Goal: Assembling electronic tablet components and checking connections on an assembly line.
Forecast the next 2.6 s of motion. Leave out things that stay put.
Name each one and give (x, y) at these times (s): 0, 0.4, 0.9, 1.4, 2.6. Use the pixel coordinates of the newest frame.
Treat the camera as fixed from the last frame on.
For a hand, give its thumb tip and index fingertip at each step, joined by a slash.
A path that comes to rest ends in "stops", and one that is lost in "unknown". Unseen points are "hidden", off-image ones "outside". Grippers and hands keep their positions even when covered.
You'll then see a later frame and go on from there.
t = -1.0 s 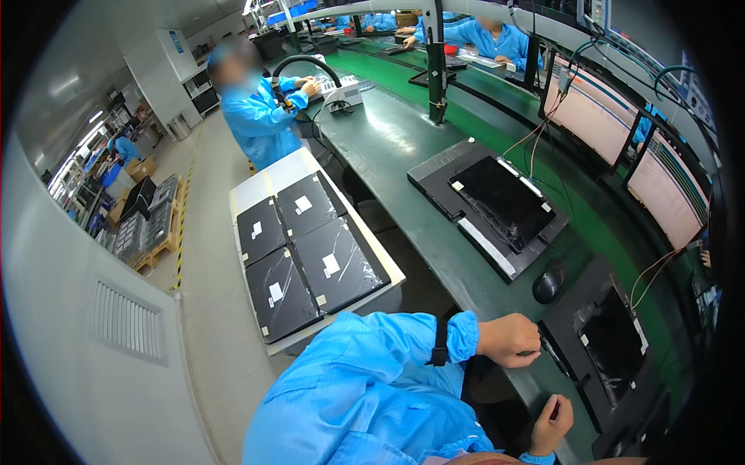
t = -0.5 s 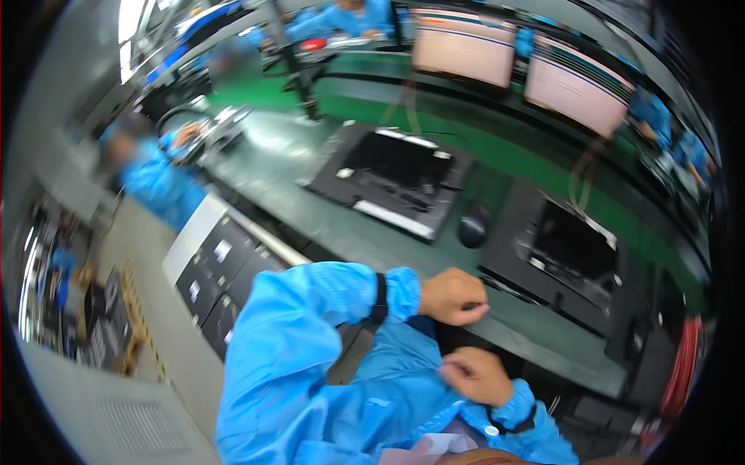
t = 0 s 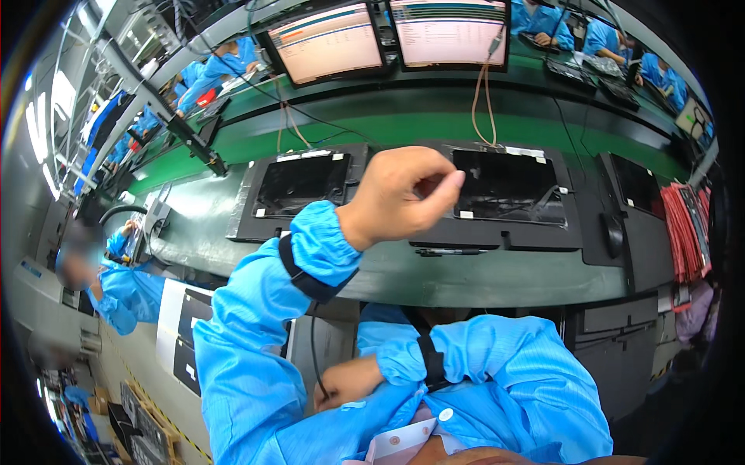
black tablet screen panel with protective film: (508, 186) (508, 186) (508, 186) (508, 186) (465, 174)
left hand: (457, 181)/(450, 185) (408, 308)/(405, 311) (461, 246)/(464, 222) (519, 248)/(522, 246) (443, 214)/(456, 204)
right hand: (322, 403)/(317, 401) (411, 370)/(404, 351) (571, 203)/(567, 189) (560, 197)/(559, 190) (558, 237)/(565, 221)

